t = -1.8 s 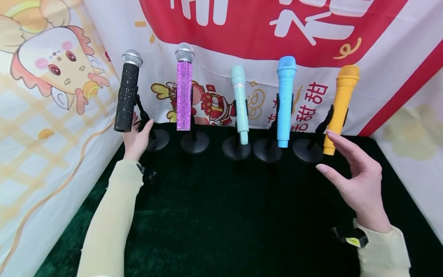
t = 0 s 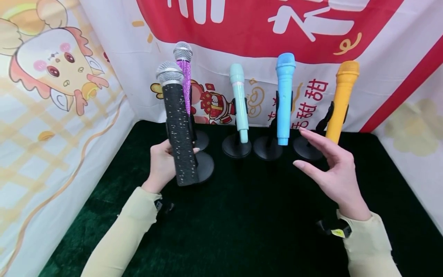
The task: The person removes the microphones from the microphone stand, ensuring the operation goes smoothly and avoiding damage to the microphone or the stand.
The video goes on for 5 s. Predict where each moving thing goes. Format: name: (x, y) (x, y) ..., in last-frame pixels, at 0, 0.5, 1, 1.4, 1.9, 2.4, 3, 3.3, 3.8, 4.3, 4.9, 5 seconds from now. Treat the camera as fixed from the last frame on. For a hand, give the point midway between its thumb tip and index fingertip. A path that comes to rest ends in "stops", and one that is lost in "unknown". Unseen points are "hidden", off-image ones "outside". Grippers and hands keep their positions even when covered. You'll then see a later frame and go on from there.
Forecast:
black glitter microphone: (179, 125) (231, 142) (261, 148) (259, 145) (258, 145) (259, 144) (262, 133) stops
black microphone stand: (199, 162) (222, 174) (244, 180) stops
left hand: (189, 144) (226, 160) (251, 165) stops
right hand: (294, 147) (282, 150) (274, 142) (264, 133) (254, 127) (256, 125) (259, 114) (258, 112) (259, 117) (257, 126) stops

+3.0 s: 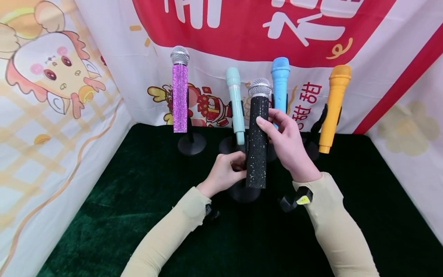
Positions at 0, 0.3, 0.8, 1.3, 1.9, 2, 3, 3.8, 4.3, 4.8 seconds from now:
black glitter microphone: (258, 135) (257, 134) (256, 134) (256, 134) (256, 133) (256, 132) (257, 123) (256, 124) (257, 123) (258, 121)
right hand: (255, 116) (254, 114) (255, 119) (253, 128) (254, 126) (254, 126) (254, 114) (254, 123) (253, 121) (256, 118)

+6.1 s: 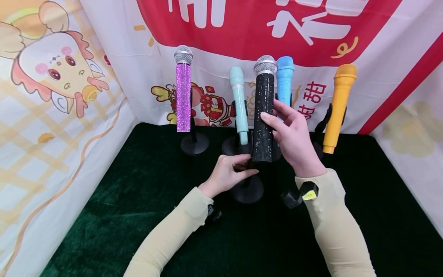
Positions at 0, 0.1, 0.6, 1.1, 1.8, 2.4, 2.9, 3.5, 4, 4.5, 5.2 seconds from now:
black glitter microphone: (264, 110) (264, 108) (265, 103) (268, 97) (270, 93) (271, 88) (273, 87) (276, 82) (277, 86) (278, 90) hidden
right hand: (262, 105) (262, 103) (264, 99) (267, 93) (269, 87) (270, 83) (271, 82) (275, 79) (274, 81) (274, 82) unknown

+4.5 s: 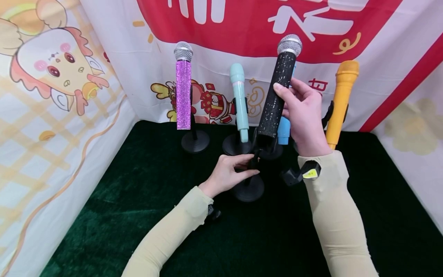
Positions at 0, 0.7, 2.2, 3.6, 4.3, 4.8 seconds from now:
black glitter microphone: (278, 87) hidden (376, 125) (390, 184) (388, 183) (392, 186)

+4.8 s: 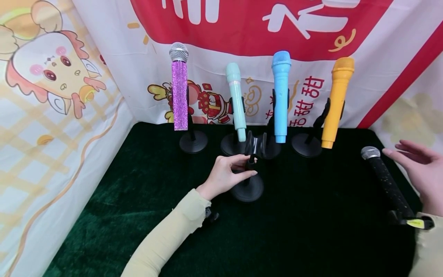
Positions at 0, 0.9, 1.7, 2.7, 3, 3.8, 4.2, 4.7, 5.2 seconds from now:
right hand: (387, 146) (299, 140) (251, 146) (249, 150) (249, 152) (248, 155) stops

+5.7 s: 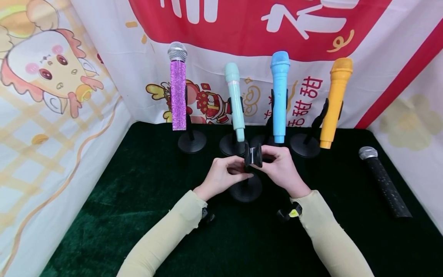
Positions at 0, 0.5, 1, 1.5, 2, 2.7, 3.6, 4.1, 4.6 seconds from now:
black microphone stand: (248, 171) (249, 171) (246, 170) (213, 164) (177, 156) (149, 138) (143, 125) stops
purple glitter microphone: (178, 86) (178, 86) (178, 86) (178, 86) (178, 86) (178, 86) (178, 87) (180, 97) (182, 102)
black microphone stand: (190, 132) (190, 132) (190, 132) (190, 132) (190, 132) (190, 132) (188, 134) (190, 135) (193, 144)
left hand: (246, 169) (247, 169) (244, 168) (212, 162) (176, 152) (146, 135) (140, 120) stops
right hand: (247, 158) (250, 156) (255, 153) (237, 161) (216, 155) (192, 132) (181, 117) (182, 119) (184, 126)

